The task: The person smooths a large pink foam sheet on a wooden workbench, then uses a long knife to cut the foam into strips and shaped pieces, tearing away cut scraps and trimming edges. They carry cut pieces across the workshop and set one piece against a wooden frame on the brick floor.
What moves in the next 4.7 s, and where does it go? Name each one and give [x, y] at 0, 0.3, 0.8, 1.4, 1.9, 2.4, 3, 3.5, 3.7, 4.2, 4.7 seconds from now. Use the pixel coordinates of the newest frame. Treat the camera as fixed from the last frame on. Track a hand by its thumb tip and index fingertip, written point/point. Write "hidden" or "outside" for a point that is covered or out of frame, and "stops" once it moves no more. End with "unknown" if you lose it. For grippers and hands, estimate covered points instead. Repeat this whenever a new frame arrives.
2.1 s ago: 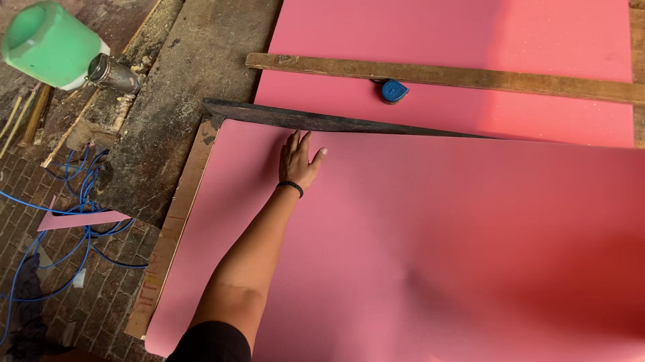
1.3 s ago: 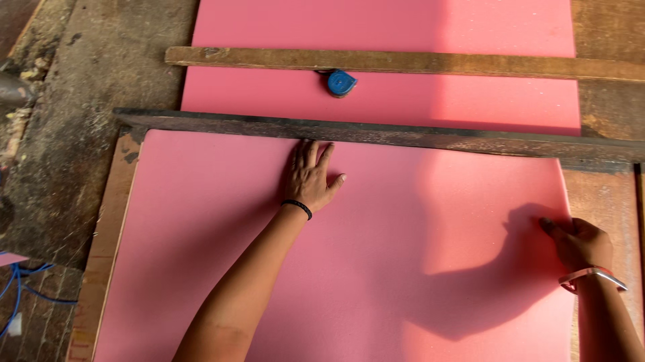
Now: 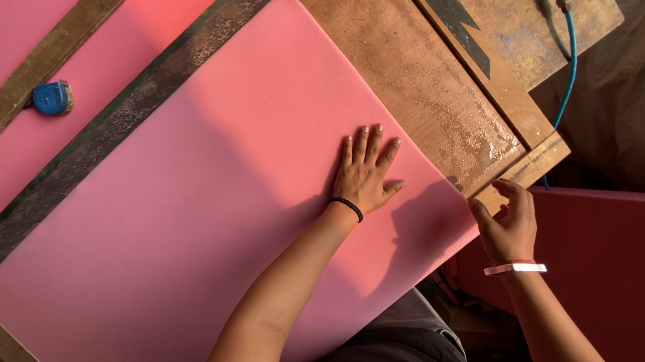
left hand: [403, 182]/[395, 135] [441, 239]/[447, 199] [330, 263]/[308, 232] [194, 348]/[157, 348] [185, 360]/[147, 355] outside outside outside outside outside outside
right hand: [471, 205]/[496, 185] [481, 229]/[489, 220] [356, 204]/[369, 163] [204, 343]/[176, 318] [119, 333]/[86, 306] [31, 263]/[7, 227] [60, 280]/[55, 242] [81, 321]/[86, 291] [55, 344]/[63, 322] outside outside

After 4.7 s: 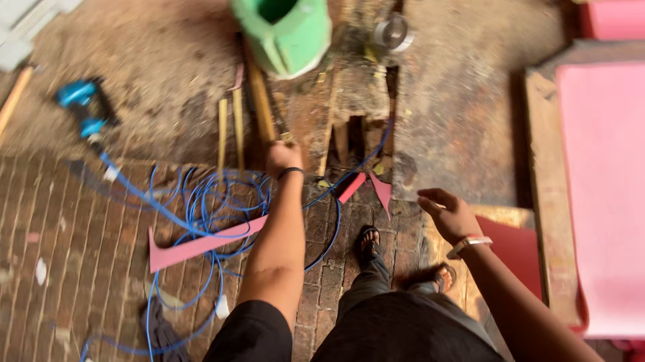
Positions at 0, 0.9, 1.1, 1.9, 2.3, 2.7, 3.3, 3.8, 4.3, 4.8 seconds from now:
long flat knife blade: [277, 109] [281, 116] [278, 106] [445, 200] outside outside outside outside outside outside
left hand: [294, 141]/[287, 144] [305, 136]/[288, 141] [305, 138]/[291, 143] [439, 266]/[442, 258] [556, 328]/[561, 288] [621, 342]/[626, 288] outside outside outside [567, 263]/[545, 255]
right hand: [422, 201]/[421, 195] [482, 243]/[471, 239] [452, 226]/[444, 222] [440, 260]/[435, 258] outside/[611, 353] outside outside outside outside outside

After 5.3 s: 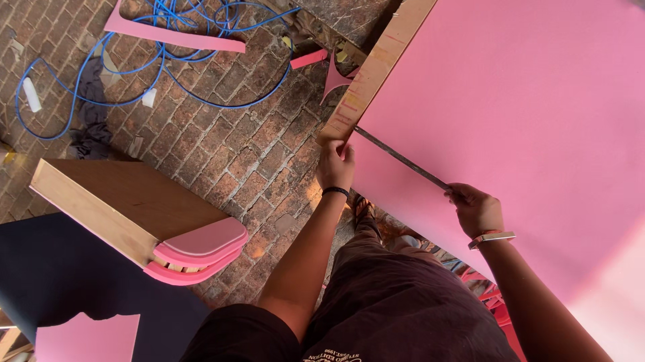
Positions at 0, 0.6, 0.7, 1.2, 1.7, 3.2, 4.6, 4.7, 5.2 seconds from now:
wide pink foam offcut: hidden hidden hidden hidden hidden [469, 252] [470, 240] [472, 241] [482, 274]
long flat knife blade: [402, 159] [397, 161] [401, 161] [401, 163] [415, 172] [524, 251] outside outside [638, 226]
left hand: [351, 144]/[340, 141] [353, 151]/[346, 151] [353, 151]/[346, 149] [353, 151]/[348, 147] [350, 153]/[345, 150] [453, 218]/[441, 192] [533, 276]/[529, 268] [533, 274]/[535, 274] [522, 305]/[522, 305]
right hand: [450, 193]/[448, 187] [447, 186]/[444, 180] [451, 188]/[448, 181] [454, 189]/[448, 185] [483, 202]/[472, 194] [606, 300]/[586, 278] outside outside outside/[644, 287]

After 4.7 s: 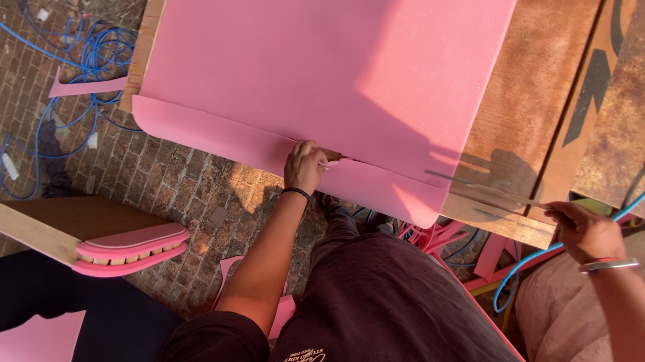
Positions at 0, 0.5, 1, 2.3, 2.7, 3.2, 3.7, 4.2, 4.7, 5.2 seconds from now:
wide pink foam offcut: [277, 156] [286, 173] [291, 170] [168, 154] [137, 127] [23, 200] [59, 239] [70, 206] stops
long flat knife blade: [489, 190] [385, 99] [306, 104] [24, 98] [3, 61] outside outside outside outside outside
pink foam piece with scalloped end: [42, 340] [42, 340] [42, 340] [42, 340] [42, 340] [42, 340] [42, 340] [42, 340] outside outside
left hand: [323, 166]/[322, 165] [294, 186]/[291, 185] [208, 211]/[206, 212] outside outside outside [2, 320]/[13, 317] outside outside outside
right hand: [555, 211]/[553, 204] [418, 158]/[413, 150] [347, 145]/[344, 142] [67, 116]/[65, 107] [47, 94]/[51, 98] outside/[0, 137] outside outside outside/[8, 318] outside

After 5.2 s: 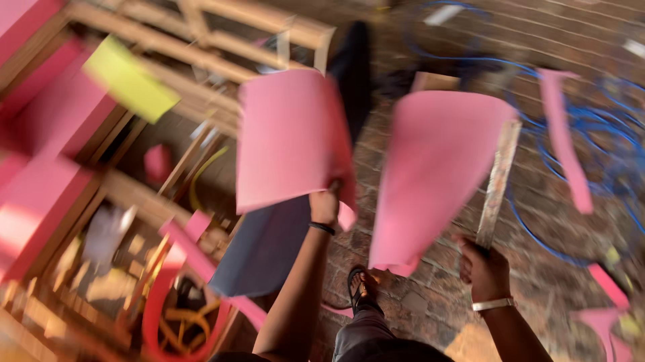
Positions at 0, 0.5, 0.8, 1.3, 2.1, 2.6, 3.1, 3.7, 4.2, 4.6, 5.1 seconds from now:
long flat knife blade: [498, 184] outside outside hidden hidden hidden outside outside outside outside outside
pink foam piece with scalloped end: [292, 141] outside outside outside outside outside outside outside outside outside outside
left hand: [340, 181]/[335, 168] outside outside outside outside outside outside outside outside outside outside
right hand: [462, 243]/[455, 240] outside outside unknown

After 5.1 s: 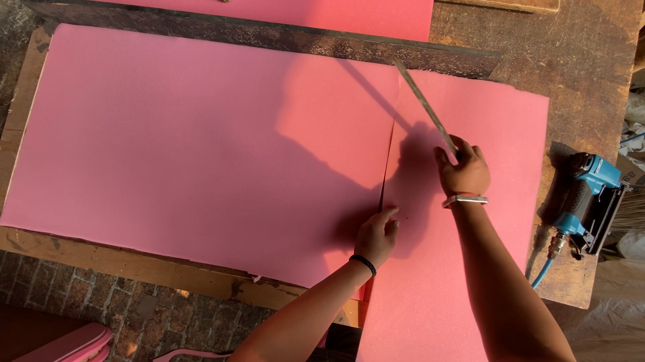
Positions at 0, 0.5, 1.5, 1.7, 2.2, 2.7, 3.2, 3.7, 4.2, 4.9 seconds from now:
long flat knife blade: [426, 108] [385, 107] [382, 210] [396, 213] [380, 231] [383, 242] [489, 261] [485, 201] [471, 141] [471, 144]
pink foam piece with scalloped end: [453, 221] [461, 230] [455, 233] [456, 235] [450, 236] [443, 234] [440, 226] stops
left hand: [397, 222]/[396, 208] [390, 236]/[389, 217] [381, 296]/[372, 282] [379, 318]/[375, 308] [364, 312]/[363, 308] [358, 286]/[365, 279] [437, 284]/[451, 245] [459, 168]/[460, 131] [461, 122]/[466, 97] [464, 123]/[468, 99]
right hand: [436, 149]/[451, 140] [393, 156]/[413, 151] [378, 266]/[394, 267] [384, 270]/[392, 270] [370, 291]/[385, 290] [369, 299]/[381, 300] [446, 313]/[443, 300] [453, 256]/[470, 241] [459, 197]/[470, 176] [460, 201]/[471, 182]

